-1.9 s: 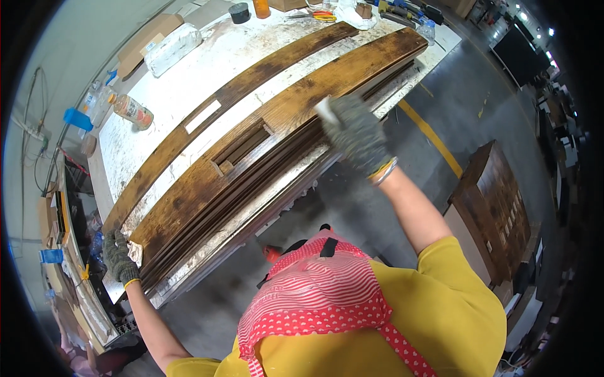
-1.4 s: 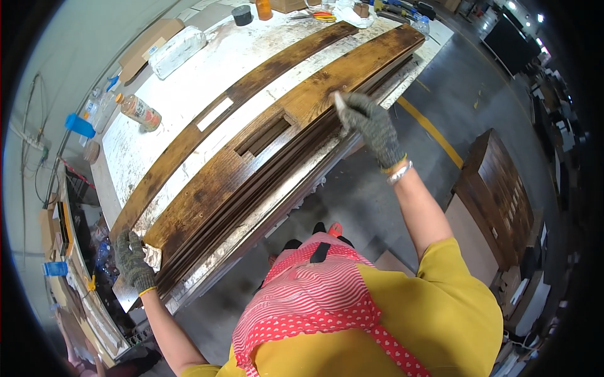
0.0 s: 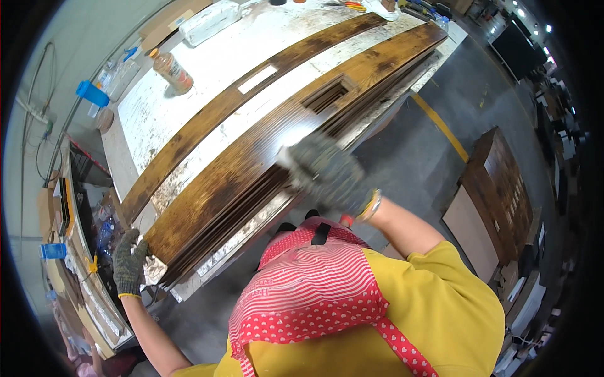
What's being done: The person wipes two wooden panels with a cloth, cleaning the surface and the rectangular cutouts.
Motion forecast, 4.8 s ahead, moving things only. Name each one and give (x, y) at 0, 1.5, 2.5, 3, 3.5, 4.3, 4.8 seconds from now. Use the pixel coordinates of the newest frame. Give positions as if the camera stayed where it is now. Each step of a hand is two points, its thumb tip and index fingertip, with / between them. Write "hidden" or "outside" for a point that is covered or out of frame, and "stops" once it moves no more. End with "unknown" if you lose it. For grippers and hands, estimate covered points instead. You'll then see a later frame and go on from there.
wide wooden panel with rectangular cutout: (278, 127) (226, 176) (205, 207) (190, 218) (215, 200) (186, 209) (177, 220)
stained white cloth: (153, 270) (130, 285) (137, 280) (138, 276) (136, 279) (203, 313) (202, 310)
small folded sandpaper: (285, 157) (213, 214) (143, 298) (145, 283) (170, 260) (132, 293) (120, 252)
left hand: (141, 243)/(135, 234) (130, 263)/(127, 249) (136, 261)/(136, 246) (139, 260)/(138, 242) (137, 260)/(135, 245) (189, 280)/(177, 258) (180, 274)/(174, 255)
right hand: (301, 163)/(297, 145) (221, 226)/(219, 216) (153, 298)/(148, 292) (159, 291)/(151, 283) (187, 269)/(175, 263) (138, 290)/(134, 292) (121, 255)/(120, 246)

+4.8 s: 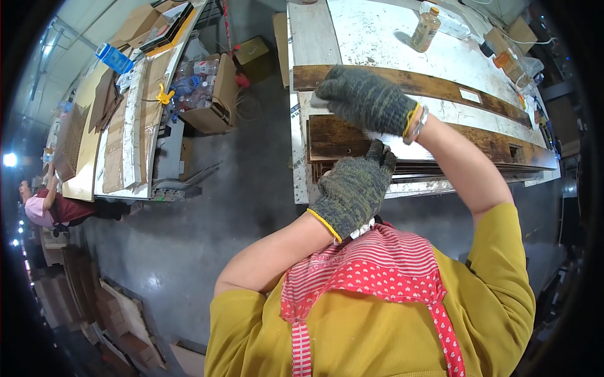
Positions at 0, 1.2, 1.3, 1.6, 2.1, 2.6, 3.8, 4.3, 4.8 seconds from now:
wide wooden panel with rectangular cutout: (462, 141) (483, 143) (490, 145) (476, 147) (459, 144) (440, 142) (491, 147) (491, 139) (497, 148)
stained white cloth: (362, 228) (352, 221) (353, 222) (409, 205) (404, 166) (239, 148) (445, 160) (433, 155) (445, 156)
small folded sandpaper: (318, 100) (428, 111) (441, 111) (499, 121) (495, 123) (502, 123) (507, 128) (522, 134) (539, 146)
left hand: (381, 178)/(385, 156) (367, 179)/(375, 156) (365, 179)/(374, 157) (416, 170)/(432, 150) (395, 149)/(392, 133) (218, 142)/(215, 125) (451, 140)/(444, 130) (440, 135)/(431, 125) (449, 138)/(442, 130)
right hand: (322, 104)/(320, 95) (424, 125)/(425, 125) (438, 128)/(439, 128) (502, 127)/(500, 118) (501, 131)/(500, 120) (505, 129)/(503, 120) (504, 136)/(504, 137) (522, 140)/(520, 141) (537, 148)/(536, 149)

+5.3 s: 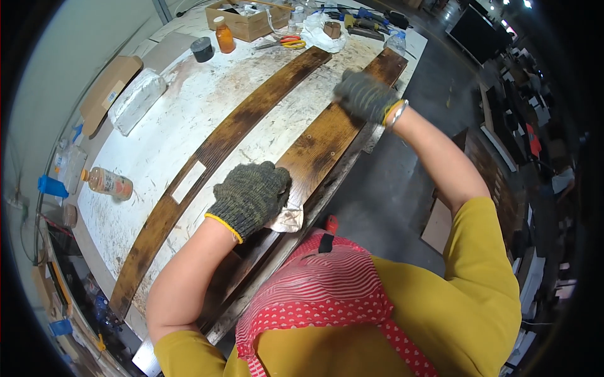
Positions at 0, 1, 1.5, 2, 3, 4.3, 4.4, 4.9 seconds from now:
wide wooden panel with rectangular cutout: (297, 168) (299, 160) (298, 161) (298, 157) (340, 108) (287, 179) (276, 187) (257, 205)
stained white cloth: (288, 219) (282, 223) (277, 223) (276, 223) (320, 122) (378, 83) (372, 89) (261, 223)
small folded sandpaper: (338, 91) (359, 62) (366, 55) (372, 49) (380, 36) (371, 45) (369, 48) (369, 43)
left hand: (283, 193)/(278, 188) (271, 204)/(269, 192) (273, 199)/(267, 197) (271, 197)/(263, 200) (315, 94)/(309, 97) (389, 106)/(385, 83) (380, 116)/(375, 94) (286, 238)/(258, 218)
right hand: (336, 102)/(336, 100) (362, 75)/(360, 71) (374, 62)/(373, 59) (380, 53)/(379, 51) (387, 40)/(381, 35) (380, 46)/(371, 38) stops

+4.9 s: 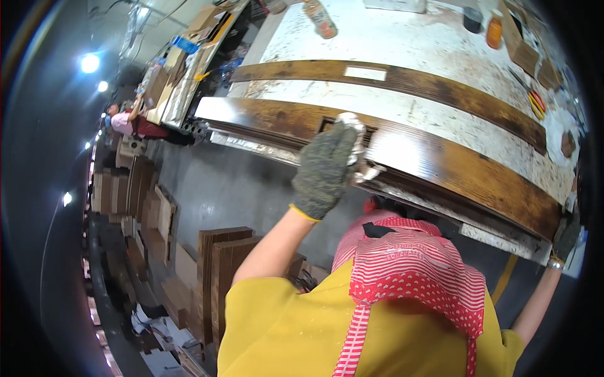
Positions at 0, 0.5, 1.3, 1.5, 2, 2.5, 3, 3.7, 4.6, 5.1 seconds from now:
wide wooden panel with rectangular cutout: (387, 146) (389, 133) (385, 140) (400, 154) (493, 179) (499, 180) (510, 190) (419, 163) (355, 135) (360, 141)
stained white cloth: (354, 137) (281, 123) (248, 126) (208, 121) (482, 209) (545, 246) (574, 206) (458, 149) (233, 94) (212, 95)
small folded sandpaper: (572, 198) (571, 189) (574, 190) (564, 191) hidden hidden (555, 292) (555, 199) (549, 164) (548, 167)
left hand: (352, 165)/(356, 131) (300, 152)/(293, 121) (242, 138)/(245, 126) (205, 110)/(208, 103) (470, 207)/(494, 211) (549, 251)/(558, 245) (571, 214)/(574, 197) (452, 130)/(457, 116) (222, 91)/(221, 86) (204, 94)/(205, 92)
right hand: (569, 213)/(575, 199) (570, 203)/(574, 191) (567, 202)/(571, 188) (557, 203)/(568, 189) unknown

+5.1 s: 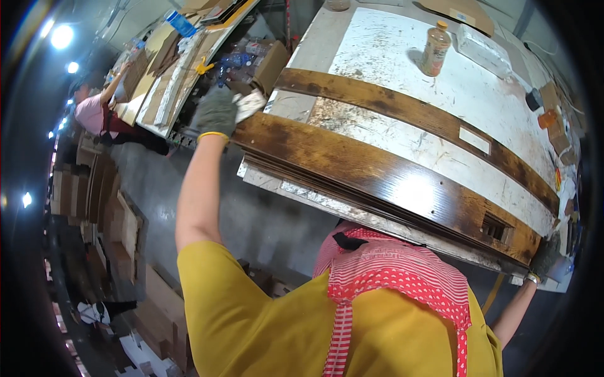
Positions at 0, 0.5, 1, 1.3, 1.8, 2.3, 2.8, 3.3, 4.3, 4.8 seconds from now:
wide wooden panel with rectangular cutout: (415, 188) (486, 210) (503, 218) (514, 211) (500, 232) (510, 240) (479, 220) (475, 213) (484, 215) (486, 215)
stained white cloth: (249, 104) (463, 212) (474, 222) (478, 218) (454, 264) (458, 224) hidden (412, 265) (447, 254) (378, 308)
left hand: (238, 99)/(236, 96) (479, 188)/(477, 173) (488, 202)/(490, 191) (493, 195)/(494, 183) (459, 244)/(470, 231) (496, 162)/(489, 136) (285, 74)/(276, 52) (420, 243)/(417, 243) (437, 246)/(438, 237) (410, 301)/(403, 291)
right hand: (547, 242)/(555, 232) (551, 238)/(554, 230) (552, 245)/(560, 233) (552, 239)/(567, 231) (549, 248)/(562, 239) (540, 248)/(555, 237) (556, 250)/(556, 237) (558, 251)/(558, 237) (557, 240)/(555, 226) (558, 241)/(556, 229)

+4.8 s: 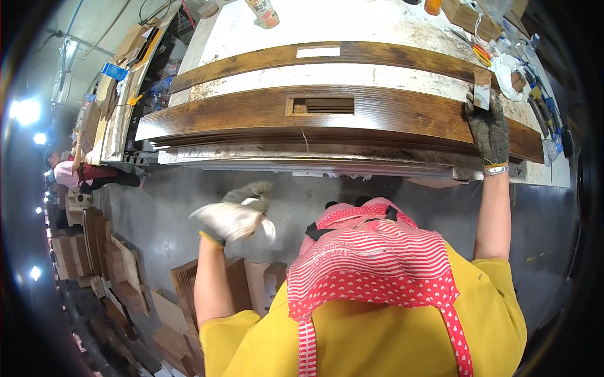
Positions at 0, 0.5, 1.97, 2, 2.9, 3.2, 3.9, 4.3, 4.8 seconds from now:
wide wooden panel with rectangular cutout: (349, 107) (353, 106) (344, 105) (343, 105) (431, 111) (475, 121) (475, 124) (478, 126) (432, 120)
stained white cloth: (234, 221) (332, 157) (311, 162) (310, 159) (356, 199) (441, 168) (441, 163) (443, 163) (308, 149)
small folded sandpaper: (482, 89) (459, 87) (450, 79) (450, 78) (552, 143) (551, 153) (539, 182) (540, 170) (539, 167)
left hand: (269, 210)/(267, 205) (314, 142)/(312, 138) (291, 133)/(291, 131) (292, 131)/(293, 130) (359, 172)/(367, 161) (447, 140)/(455, 113) (448, 143)/(456, 108) (454, 142)/(462, 111) (310, 113)/(313, 77)
right hand: (493, 99)/(483, 87) (475, 92)/(462, 80) (458, 87)/(450, 76) (459, 87)/(450, 76) (539, 152)/(548, 139) (550, 160)/(550, 151) (541, 186)/(542, 172) (536, 177)/(544, 166) (532, 170)/(542, 163)

